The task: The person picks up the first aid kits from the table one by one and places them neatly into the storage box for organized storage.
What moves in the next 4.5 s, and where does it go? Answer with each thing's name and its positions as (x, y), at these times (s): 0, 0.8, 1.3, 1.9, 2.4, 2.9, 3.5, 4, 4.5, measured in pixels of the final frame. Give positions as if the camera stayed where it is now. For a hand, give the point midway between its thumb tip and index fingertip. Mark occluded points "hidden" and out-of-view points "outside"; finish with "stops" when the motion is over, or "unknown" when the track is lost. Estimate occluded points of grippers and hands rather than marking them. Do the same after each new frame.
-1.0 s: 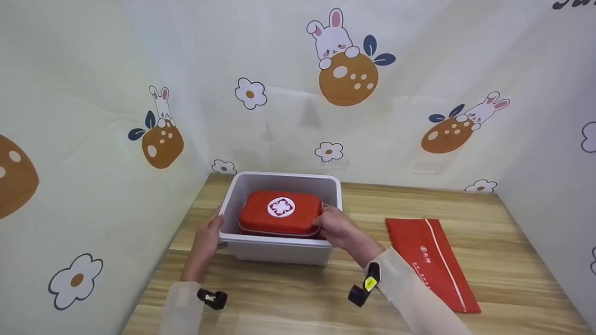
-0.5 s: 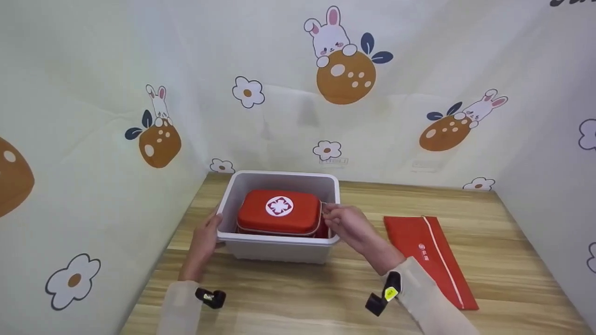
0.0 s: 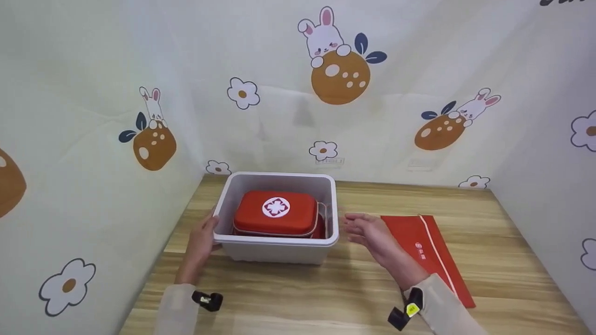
flat red first aid pouch with white zipper: (425, 257) (425, 257) (425, 257) (425, 258) (425, 256) (419, 246) (412, 235) (412, 223) (406, 225)
right hand: (345, 222) (406, 246) (436, 266) (438, 286) (440, 279) (436, 261) (431, 250) (431, 235) (429, 233)

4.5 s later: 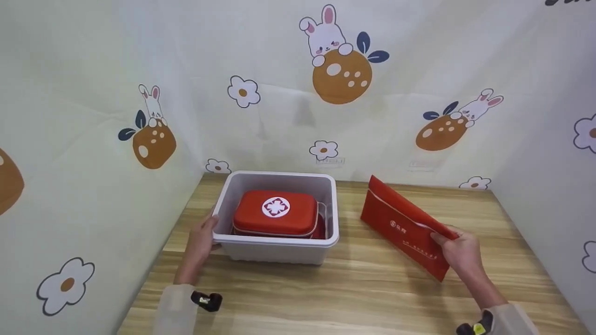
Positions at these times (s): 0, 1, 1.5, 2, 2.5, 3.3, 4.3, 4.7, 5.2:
flat red first aid pouch with white zipper: (407, 226) (391, 201) (389, 190) (352, 191) (310, 195) (278, 200) (275, 206) (277, 205) (273, 209)
right hand: (429, 234) (420, 205) (417, 194) (382, 190) (342, 190) (307, 189) (308, 190) (321, 189) (296, 213)

